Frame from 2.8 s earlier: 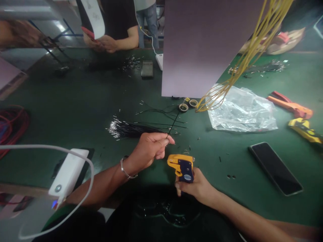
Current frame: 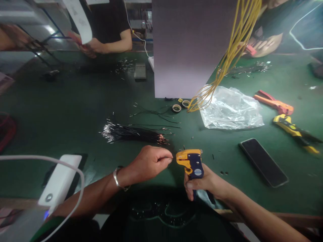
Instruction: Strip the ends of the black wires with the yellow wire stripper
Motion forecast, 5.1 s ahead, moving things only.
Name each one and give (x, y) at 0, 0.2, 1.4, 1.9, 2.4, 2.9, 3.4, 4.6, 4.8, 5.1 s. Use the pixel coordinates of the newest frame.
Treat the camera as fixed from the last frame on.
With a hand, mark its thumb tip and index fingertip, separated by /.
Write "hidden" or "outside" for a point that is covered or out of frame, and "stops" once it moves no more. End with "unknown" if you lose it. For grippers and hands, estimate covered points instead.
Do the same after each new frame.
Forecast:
yellow and navy wire stripper: (193, 166) (193, 168) (196, 152) (197, 150) (211, 143) (206, 144) (203, 145) (206, 143) stops
black wire with metal terminal: (155, 159) (155, 160) (154, 157) (159, 161) (141, 136) hidden hidden hidden hidden hidden
black wire with metal terminal: (155, 125) (155, 125) (155, 125) (155, 125) (155, 125) (155, 125) (155, 125) (146, 129) stops
left hand: (170, 159)/(174, 163) (169, 159)/(172, 163) (168, 155)/(169, 159) (173, 162)/(171, 167) (159, 139)/(161, 142) (154, 111)/(155, 113) (155, 116)/(156, 118) (143, 130)/(143, 133) stops
right hand: (186, 188)/(190, 190) (182, 186)/(188, 189) (182, 167)/(183, 160) (181, 162)/(181, 159) (195, 150)/(195, 150) (190, 151)/(190, 150) (188, 153)/(189, 151) (192, 149)/(192, 148) stops

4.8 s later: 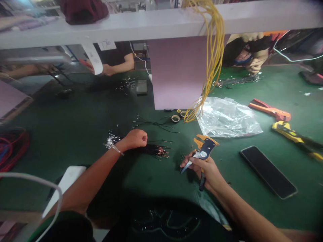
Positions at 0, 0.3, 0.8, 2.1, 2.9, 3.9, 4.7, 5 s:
yellow and navy wire stripper: (204, 151) (203, 151) (204, 149) (204, 150) (203, 150) (197, 153) stops
black wire with metal terminal: (146, 141) (146, 139) (151, 139) (156, 150) (152, 148) (143, 147) (146, 154) (147, 155)
left hand: (143, 142)/(144, 144) (144, 141)/(145, 141) (148, 141)/(149, 143) (164, 158)/(166, 162) (157, 150)/(157, 154) (152, 136)/(153, 134) (155, 147)/(158, 143) (156, 150)/(160, 146)
right hand: (190, 158)/(191, 156) (191, 158)/(191, 157) (191, 157)/(193, 154) (191, 160)/(192, 157) (190, 158)/(191, 157) (187, 163)/(186, 161) stops

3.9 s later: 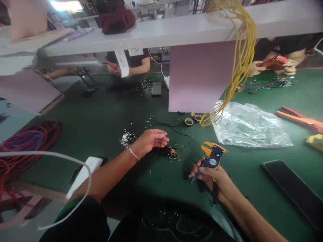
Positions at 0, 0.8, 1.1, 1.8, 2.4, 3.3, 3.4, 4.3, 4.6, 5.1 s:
black wire with metal terminal: (159, 145) (159, 152) (159, 153) (165, 171) (166, 173) (165, 172) (162, 157) (155, 132) (153, 143) (155, 143)
left hand: (165, 136)/(167, 134) (168, 147)/(171, 144) (169, 150)/(173, 146) (176, 172)/(184, 172) (179, 179)/(189, 177) (178, 176)/(188, 173) (174, 165)/(182, 162) (168, 131)/(168, 133) (165, 143)/(164, 144) (165, 142)/(166, 145)

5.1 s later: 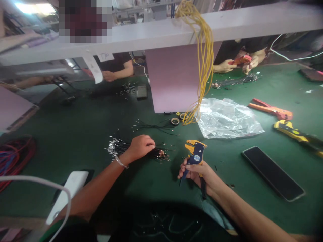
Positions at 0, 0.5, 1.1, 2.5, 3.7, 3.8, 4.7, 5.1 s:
yellow and navy wire stripper: (195, 155) (191, 160) (192, 160) (193, 165) (196, 161) (196, 161) (198, 159) (194, 161)
black wire with metal terminal: (143, 148) (146, 163) (150, 169) (154, 191) (153, 157) (153, 157) (154, 167) (155, 197)
left hand: (153, 145)/(154, 148) (164, 151)/(165, 154) (171, 157)/(170, 159) (182, 162)/(181, 165) (167, 152)/(170, 154) (167, 152)/(170, 154) (171, 160)/(172, 157) (184, 171)/(183, 168)
right hand: (186, 167)/(186, 165) (183, 176)/(182, 170) (183, 175)/(181, 171) (183, 177)/(182, 179) (186, 176)/(184, 172) (186, 176)/(184, 172) (186, 173)/(185, 169) (183, 174)/(183, 175)

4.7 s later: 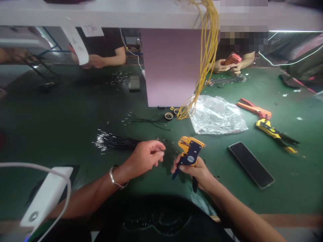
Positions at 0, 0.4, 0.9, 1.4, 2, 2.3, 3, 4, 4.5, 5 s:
yellow and navy wire stripper: (190, 153) (186, 156) (182, 162) (182, 164) (183, 165) (184, 165) (186, 162) (184, 160) (181, 164) (182, 164)
black wire with metal terminal: (146, 161) (147, 191) (158, 175) (160, 169) (159, 171) (159, 171) (161, 168) (149, 152) stops
left hand: (164, 155)/(165, 152) (177, 165)/(176, 162) (175, 170)/(177, 173) (173, 172)/(174, 177) (172, 172)/(175, 179) (172, 173)/(177, 177) (174, 171)/(179, 168) (162, 152)/(164, 154) (162, 154)/(166, 157) (162, 154)/(167, 157)
right hand: (179, 167)/(178, 163) (175, 168)/(175, 169) (179, 168)/(179, 166) (183, 169)/(180, 160) (182, 168)/(183, 169) (181, 167)/(186, 173) (181, 167)/(184, 171) (175, 178)/(175, 174) (173, 183)/(173, 180) (172, 182)/(174, 180)

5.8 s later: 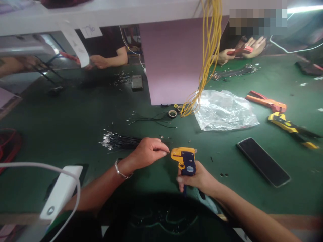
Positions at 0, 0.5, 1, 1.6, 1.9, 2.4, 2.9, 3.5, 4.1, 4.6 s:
yellow and navy wire stripper: (186, 163) (187, 163) (190, 166) (186, 173) (183, 173) (181, 176) (177, 182) (181, 178) (184, 173) (184, 168)
black wire with metal terminal: (153, 151) (152, 151) (143, 148) (151, 146) (135, 154) (148, 146) (143, 133) (151, 135) (146, 134) (143, 134)
left hand: (166, 151)/(171, 154) (166, 153)/(169, 154) (158, 148)/(161, 150) (151, 146)/(157, 143) (154, 155)/(158, 147) (152, 145)/(158, 141) (159, 152)/(164, 151) (160, 152)/(164, 152) (157, 150)/(163, 151) (154, 146)/(160, 146)
right hand: (176, 179)/(180, 179) (175, 179)/(181, 178) (180, 184)/(185, 186) (178, 192)/(182, 193) (175, 191)/(179, 193) (170, 194)/(179, 199) (171, 203)/(178, 204) (173, 200)/(177, 200) (177, 195)/(182, 198) (176, 189)/(179, 191)

